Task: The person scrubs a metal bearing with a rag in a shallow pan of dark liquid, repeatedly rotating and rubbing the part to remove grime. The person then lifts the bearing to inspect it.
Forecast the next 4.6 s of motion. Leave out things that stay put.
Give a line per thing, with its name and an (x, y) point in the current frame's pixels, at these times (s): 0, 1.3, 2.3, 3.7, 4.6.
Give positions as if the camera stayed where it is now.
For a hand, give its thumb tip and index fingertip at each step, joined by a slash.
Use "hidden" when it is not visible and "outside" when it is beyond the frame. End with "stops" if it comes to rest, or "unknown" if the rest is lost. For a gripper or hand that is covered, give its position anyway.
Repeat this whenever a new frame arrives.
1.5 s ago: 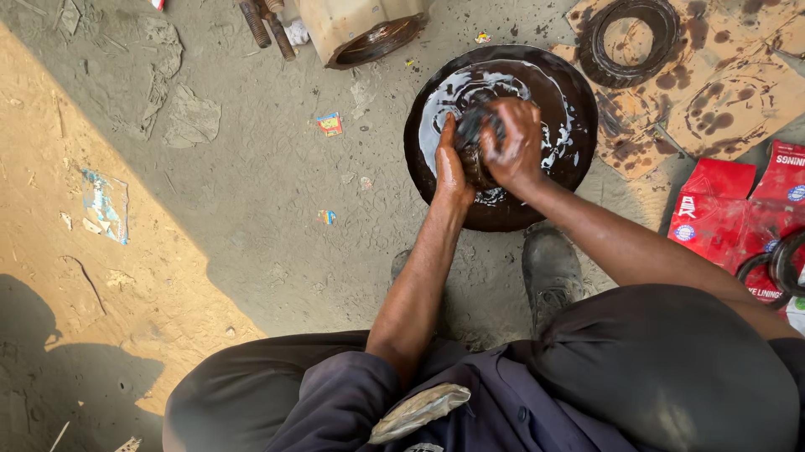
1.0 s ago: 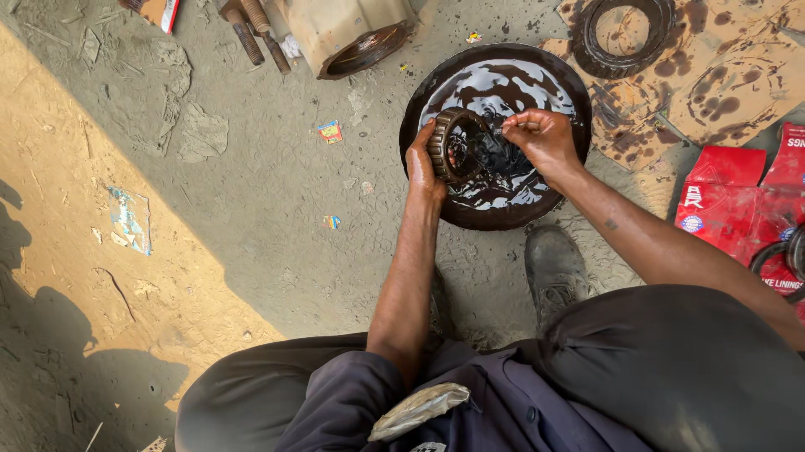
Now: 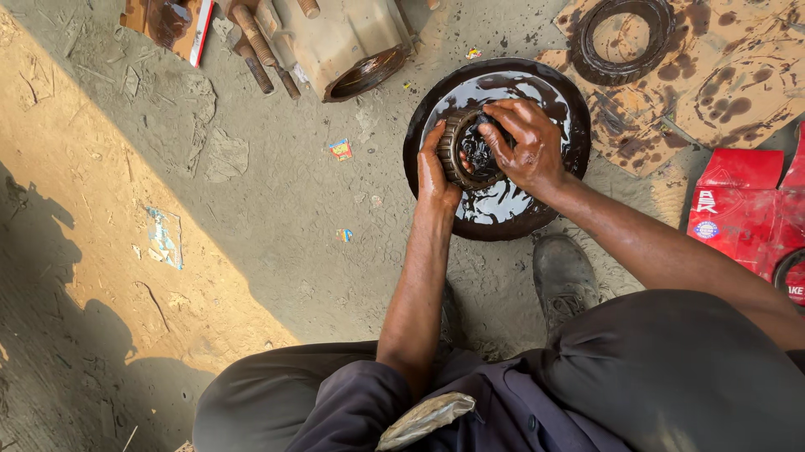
black soaked rag: (479, 142) (475, 148) hidden hidden (397, 180)
right hand: (482, 124)/(488, 107) (480, 119)/(477, 113) (483, 128)/(480, 121) (493, 112)/(496, 110) (502, 151)/(500, 144)

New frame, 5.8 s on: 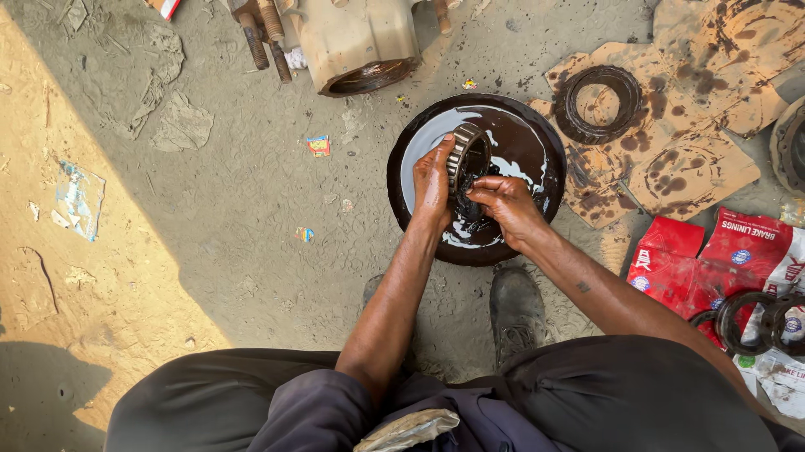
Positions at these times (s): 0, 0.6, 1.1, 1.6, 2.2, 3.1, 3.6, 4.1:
metal tapered roller bearing: (468, 157) (454, 174) (439, 184) (456, 181) (496, 181) (500, 157) (495, 169) (496, 163)
black soaked rag: (470, 205) (470, 205) (471, 177) (457, 197) (319, 221) (388, 170) (328, 230) (428, 206)
left hand: (448, 140)/(463, 146) (437, 147)/(452, 154) (427, 154)/(440, 159) (443, 158)/(456, 161) (494, 156)/(507, 158) (450, 151)/(481, 141) (451, 141)/(493, 144) (446, 136)/(481, 147)
right hand: (471, 195)/(467, 192) (497, 165)/(496, 155) (485, 224)/(470, 185) (500, 197)/(503, 170) (492, 180)/(493, 155) (502, 122)/(499, 106) (490, 148)/(471, 141) (535, 115)/(515, 129)

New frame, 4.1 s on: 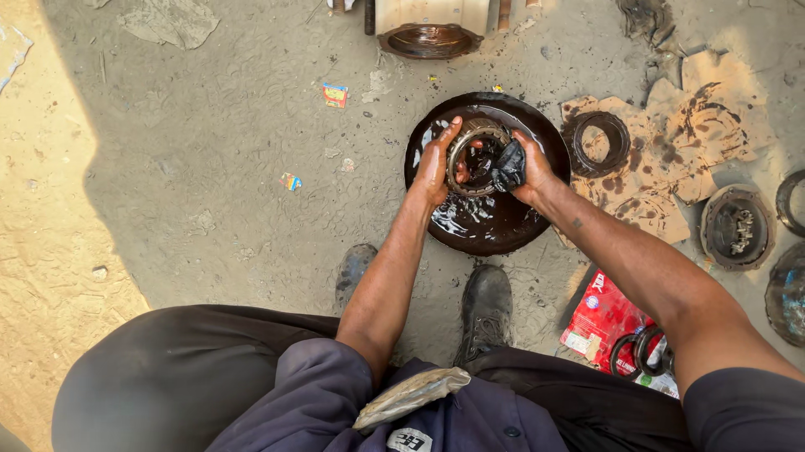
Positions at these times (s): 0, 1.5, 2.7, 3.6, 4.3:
metal tapered roller bearing: (477, 158) (455, 151) (456, 161) (458, 162) (467, 165)
black soaked rag: (508, 166) (520, 182) (489, 176) (474, 193) (513, 210)
left hand: (453, 116)/(476, 138) (429, 126)/(435, 143) (446, 131)/(448, 141) (445, 144)/(451, 144) (452, 137)/(469, 138)
right hand: (515, 129)/(492, 135) (518, 168)/(519, 173) (502, 195)/(482, 167) (487, 214)/(473, 189) (488, 141)/(491, 140)

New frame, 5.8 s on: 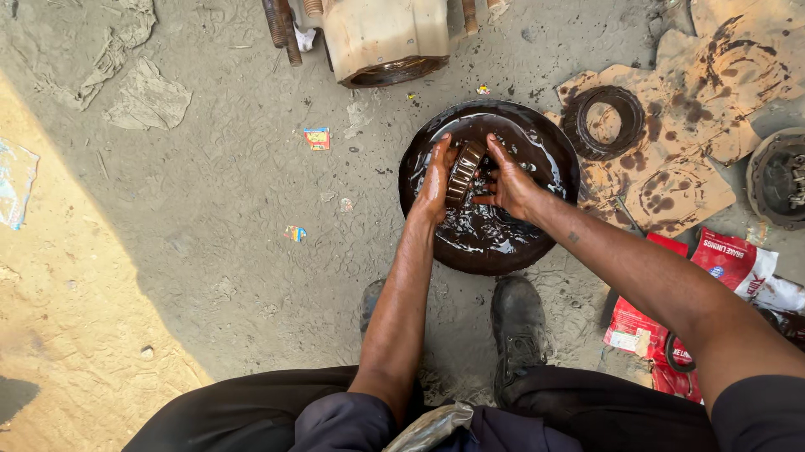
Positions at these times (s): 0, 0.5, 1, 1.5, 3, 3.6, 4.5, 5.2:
black soaked rag: (506, 216) (506, 216) (506, 216) (485, 187) (495, 193) (484, 232) stops
left hand: (436, 141)/(454, 138) (435, 130)/(463, 155) (442, 139)/(445, 144) (434, 135)/(465, 146) (442, 136)/(450, 133) (444, 140)/(453, 137) (446, 132)/(483, 147) (456, 138)/(478, 143)
right hand: (494, 139)/(484, 149) (460, 210)/(454, 162) (482, 152)/(491, 168) (491, 211)/(488, 175) (497, 186)/(506, 182) (482, 149)/(492, 142) (460, 211)/(486, 142) (491, 149)/(481, 156)

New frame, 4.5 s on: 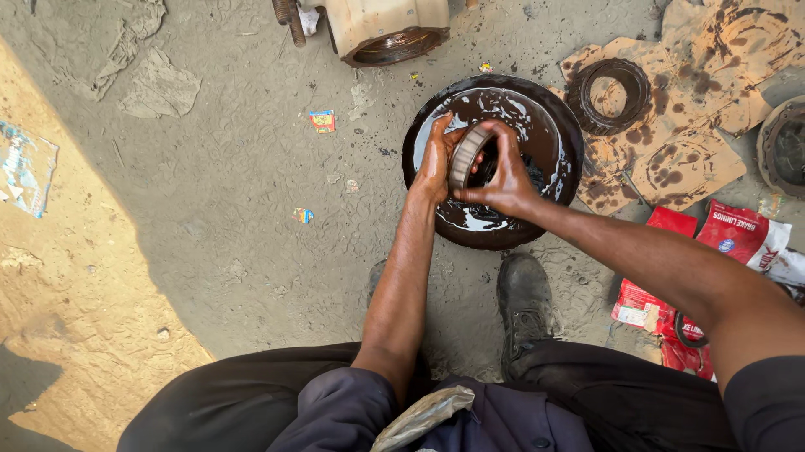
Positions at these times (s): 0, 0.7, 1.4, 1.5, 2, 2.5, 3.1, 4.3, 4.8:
black soaked rag: (528, 178) (528, 178) (528, 178) (528, 178) (528, 178) (528, 178) (528, 178) (494, 156) (503, 127)
left hand: (450, 111)/(488, 127) (459, 117)/(484, 124) (455, 122)/(475, 125) (458, 120)/(469, 121) (456, 123)/(478, 130) (446, 119)/(478, 130) (450, 117)/(464, 122) (462, 140)/(467, 122) (474, 134)/(481, 140)
right hand: (463, 191)/(490, 121) (495, 128)/(486, 138) (506, 124)/(488, 149) (513, 124)/(491, 148) (491, 128)/(479, 151) (471, 200)/(457, 168) (491, 133)/(496, 133) (501, 144)/(504, 151) (509, 133)/(507, 132)

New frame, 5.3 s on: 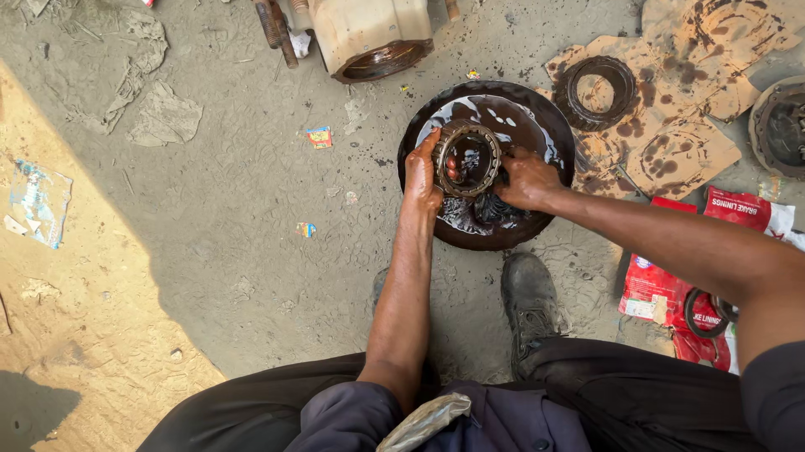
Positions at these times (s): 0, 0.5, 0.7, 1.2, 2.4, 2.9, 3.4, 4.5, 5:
metal tapered roller bearing: (467, 161) (472, 146) (479, 142) (485, 135) (503, 143) (494, 124) (497, 139) (473, 149) (464, 151)
left hand: (437, 132)/(446, 139) (466, 134)/(463, 122) (476, 144)/(465, 115) (496, 153)/(489, 115) (503, 160)/(507, 117) (500, 148)/(484, 103) (487, 128)/(499, 118) (449, 125)/(472, 122) (442, 121)/(470, 129)
right hand: (501, 188)/(507, 163) (506, 155)/(499, 149) (517, 156)/(517, 135) (523, 149)/(523, 112) (510, 161)/(517, 123) (506, 120)/(505, 112) (480, 183)/(507, 96) (491, 109)/(470, 137) (471, 196)/(464, 144)

